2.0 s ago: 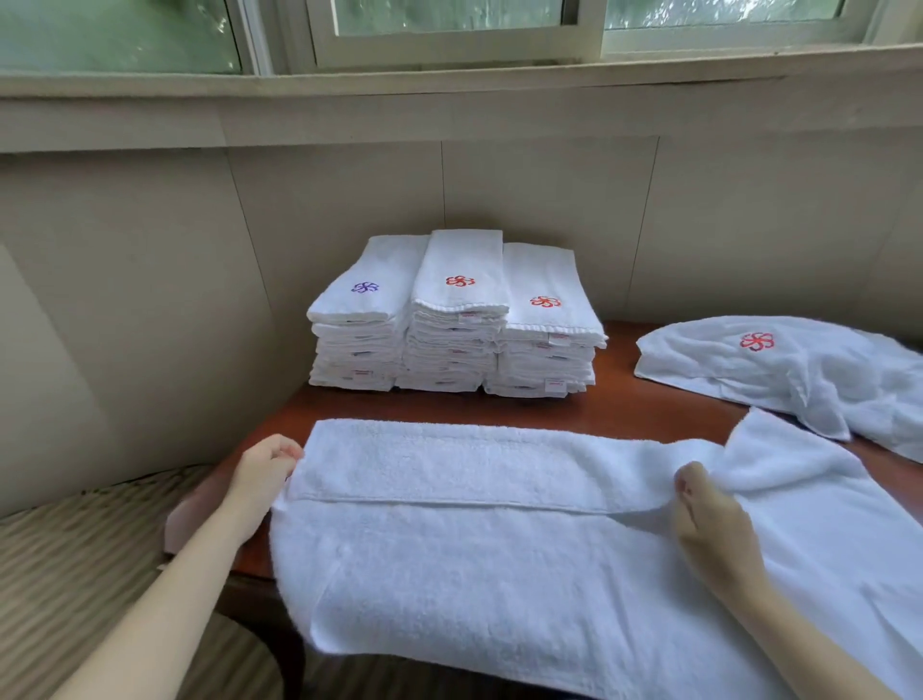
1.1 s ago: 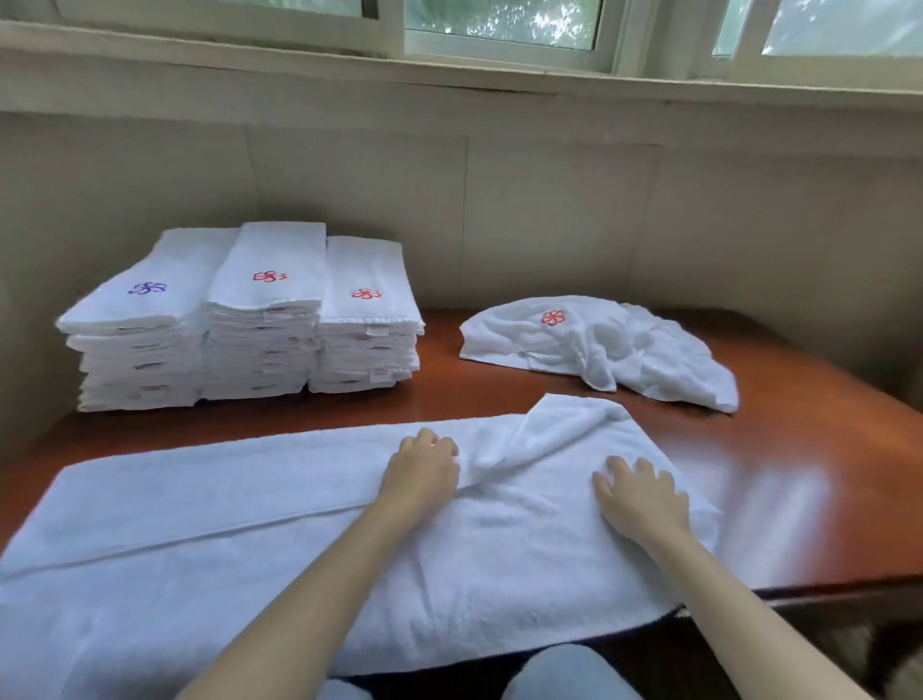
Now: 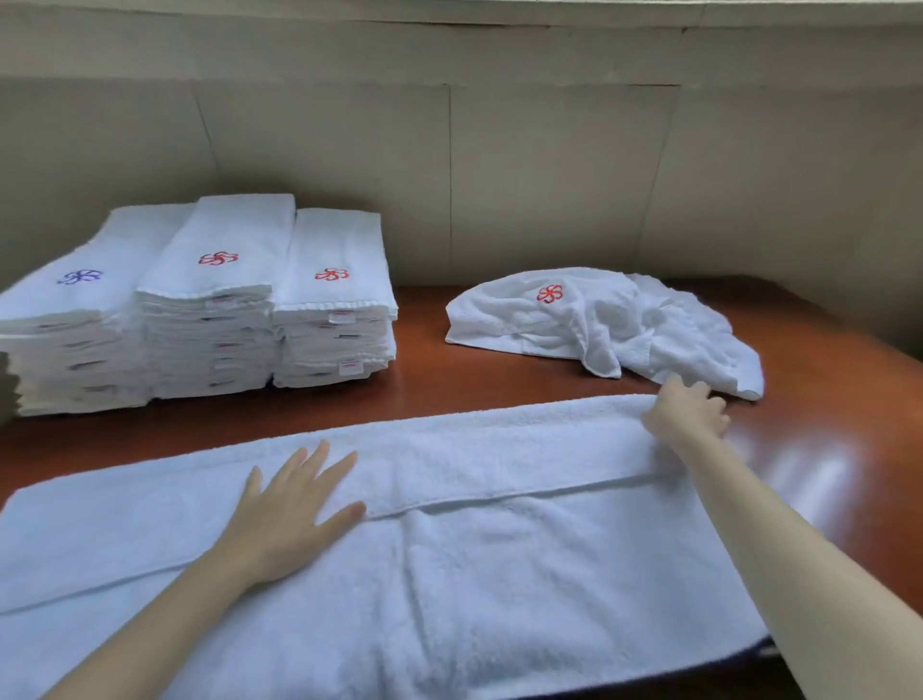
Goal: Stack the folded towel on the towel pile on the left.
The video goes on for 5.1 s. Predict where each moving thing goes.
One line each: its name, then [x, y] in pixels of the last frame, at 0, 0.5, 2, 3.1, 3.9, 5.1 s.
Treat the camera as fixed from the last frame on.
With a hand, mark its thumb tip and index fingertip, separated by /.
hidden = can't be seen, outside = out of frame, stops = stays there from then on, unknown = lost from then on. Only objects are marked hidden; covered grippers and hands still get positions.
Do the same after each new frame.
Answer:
white towel with red flower logo: [404, 541] [403, 527] [403, 448] [408, 474] [419, 468] [388, 486]
left hand: [359, 503]/[355, 449] [285, 450]/[295, 415] [79, 426]/[81, 447] [407, 418]/[406, 416] [420, 424]/[427, 411] [335, 432]/[345, 436]
right hand: [664, 415]/[671, 396] [551, 419]/[570, 396] [424, 393]/[438, 398] [719, 461]/[739, 462] [496, 444]/[512, 412] [415, 433]/[422, 423]

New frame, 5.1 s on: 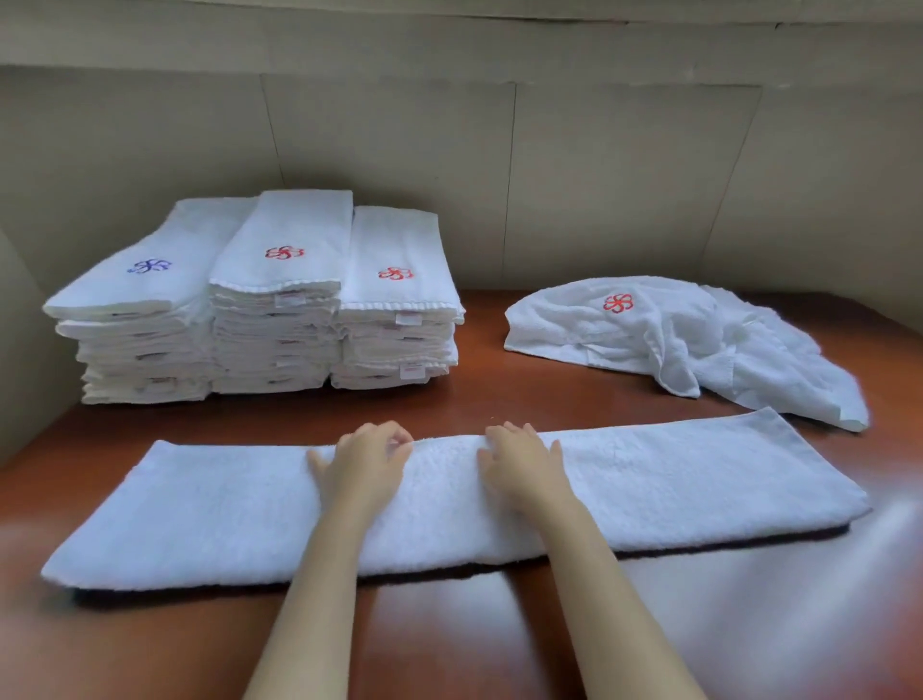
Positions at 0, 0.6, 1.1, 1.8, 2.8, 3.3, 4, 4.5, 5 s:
white towel with red flower logo: [454, 502] [513, 500] [470, 511] [507, 513] [488, 482] [540, 492] [537, 494] [534, 492] [541, 507]
left hand: [400, 440]/[410, 445] [274, 438]/[244, 425] [111, 541]/[100, 554] [295, 434]/[312, 437] [364, 442]/[301, 419] [423, 450]/[371, 436] [468, 454]/[421, 408] [415, 471]/[373, 437] [456, 443]/[402, 431]
right hand: [485, 447]/[488, 435] [417, 481]/[430, 442] [369, 490]/[375, 459] [434, 485]/[425, 480] [595, 447]/[594, 453] [689, 475]/[700, 485] [642, 432]/[657, 398] [625, 449]/[626, 423] [591, 485]/[607, 484]

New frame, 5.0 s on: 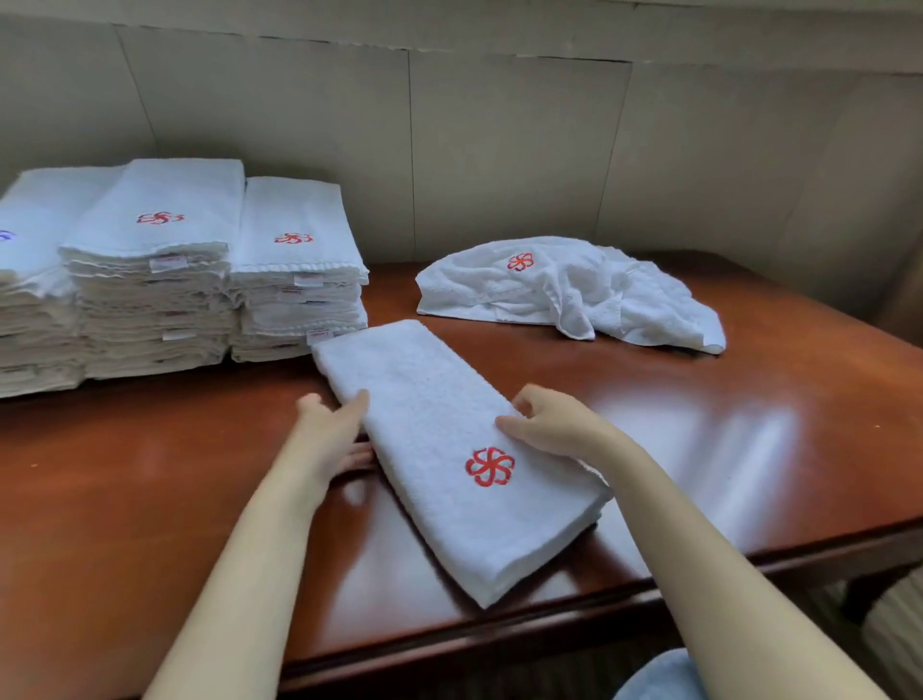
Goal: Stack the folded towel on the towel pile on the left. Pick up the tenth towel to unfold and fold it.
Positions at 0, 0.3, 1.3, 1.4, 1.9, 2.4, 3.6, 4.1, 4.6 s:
white towel with red flower logo: [450, 440] [433, 449] [321, 153] [292, 152] [297, 206] [298, 221] [293, 205] stops
white towel with red flower logo: [551, 281] [551, 281] [551, 281] [551, 281] [551, 281] [551, 281] [551, 281] [542, 298] [450, 425]
left hand: [365, 393]/[311, 392] [375, 420]/[354, 381] [202, 40]/[196, 14] [231, 118]/[226, 129] [261, 214]/[250, 225] [266, 232]/[239, 208] [494, 328]/[493, 296] [531, 325]/[509, 329] [252, 470]/[260, 457]
right hand: [498, 417]/[513, 416] [462, 397]/[472, 375] [333, 69]/[324, 28] [320, 146]/[311, 141] [341, 228]/[335, 229] [251, 187]/[247, 167] [582, 326]/[592, 301] [514, 428]/[526, 400] [564, 424]/[533, 374]

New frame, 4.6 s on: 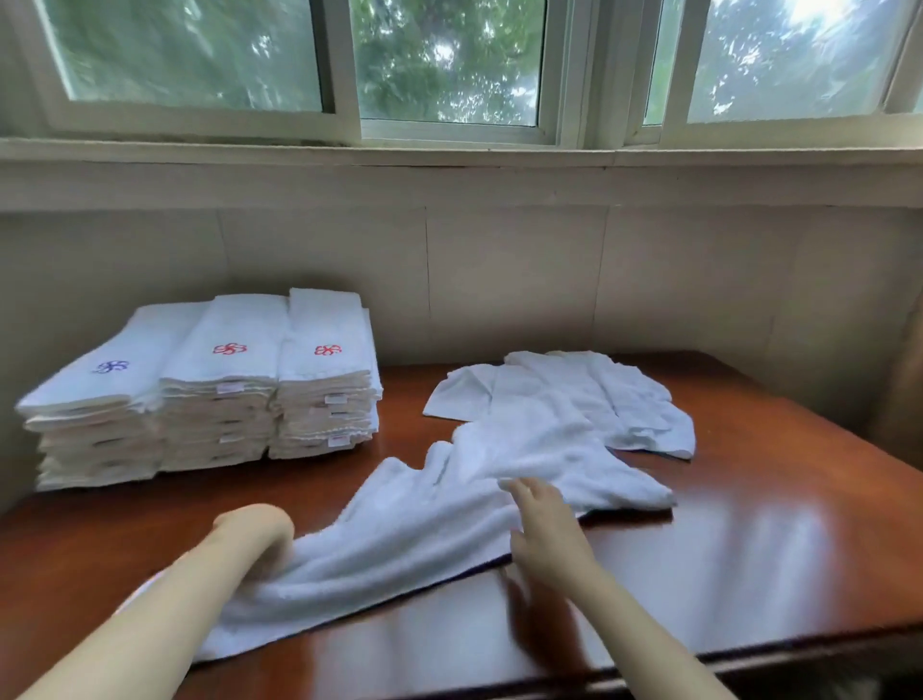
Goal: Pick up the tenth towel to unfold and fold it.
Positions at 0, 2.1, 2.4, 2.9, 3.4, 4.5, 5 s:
white towel with red flower logo: [440, 520] [400, 537] [392, 564] [397, 599] [391, 590] [422, 571] [420, 563]
left hand: [269, 557]/[277, 545] [192, 604]/[187, 573] [197, 628]/[185, 598] [182, 540]/[183, 519] [194, 496]/[181, 480] [71, 582]/[55, 622] [83, 590]/[31, 581]
right hand: [521, 526]/[499, 481] [528, 564]/[510, 555] [506, 570]/[519, 572] [468, 513]/[465, 509] [457, 475]/[458, 459] [465, 502]/[485, 476] [399, 525]/[387, 517]

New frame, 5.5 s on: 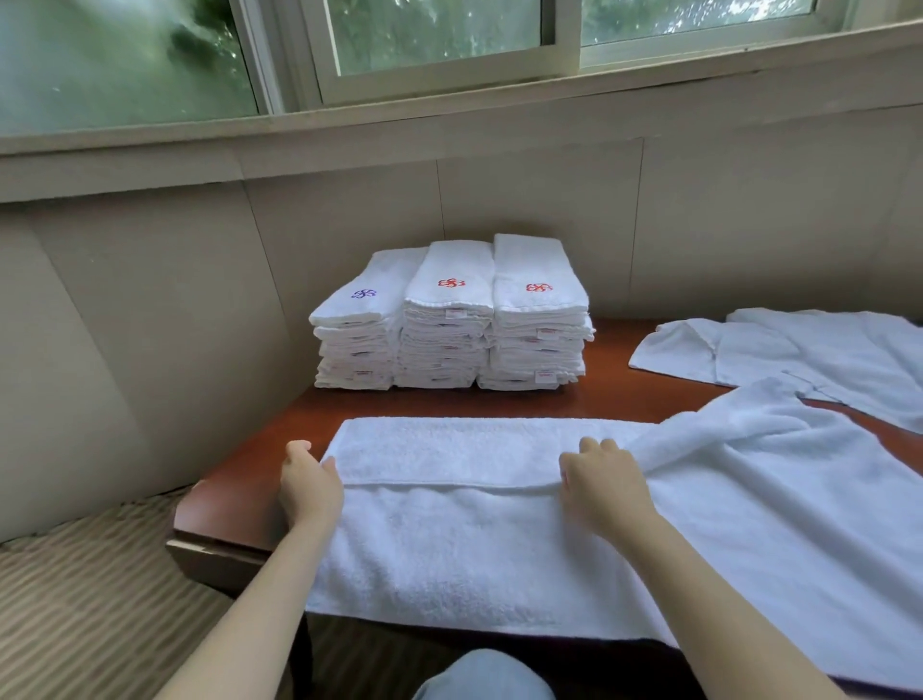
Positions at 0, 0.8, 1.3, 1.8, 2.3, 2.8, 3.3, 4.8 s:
white towel with red flower logo: [620, 520] [632, 531] [638, 531] [637, 532] [622, 533] [624, 534] [660, 536] [657, 555]
left hand: [321, 460]/[304, 447] [710, 458]/[671, 415] [791, 536]/[805, 536] [819, 551]/[844, 525] [820, 551]/[859, 537] [828, 566]/[864, 550] outside/[897, 461] [617, 501]/[591, 453]
right hand: [578, 474]/[571, 473] [827, 498]/[822, 511] outside/[913, 495] outside/[906, 456] outside outside outside [779, 501]/[793, 475]

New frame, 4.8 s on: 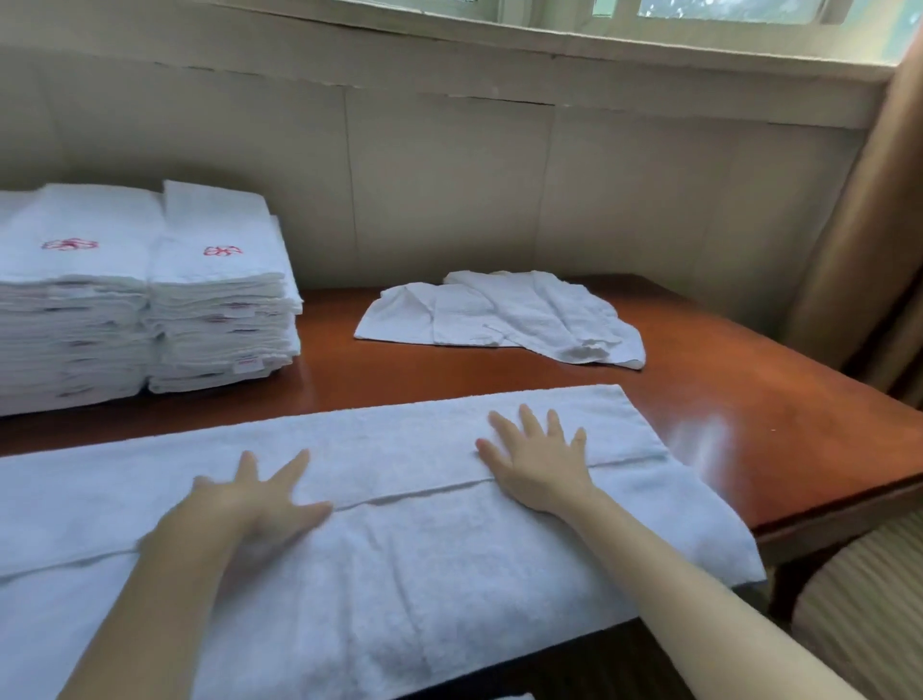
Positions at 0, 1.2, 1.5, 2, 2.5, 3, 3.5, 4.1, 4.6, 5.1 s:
white towel with red flower logo: [382, 534] [318, 517] [310, 474] [308, 432] [325, 438] [349, 487] [350, 479] [345, 467] [392, 465] [396, 463]
left hand: [333, 493]/[306, 444] outside outside outside [218, 418]/[214, 408] [264, 427]/[281, 429] [286, 406]/[298, 408] [372, 423]/[376, 394] outside [1, 395]/outside
right hand: [478, 445]/[489, 416] [405, 538]/[324, 511] [391, 457]/[384, 456] [372, 370]/[382, 380] [441, 380]/[455, 382] [630, 453]/[636, 454] [601, 413]/[589, 395] [477, 432]/[483, 423] [238, 468]/[271, 424] [283, 382]/[289, 391]

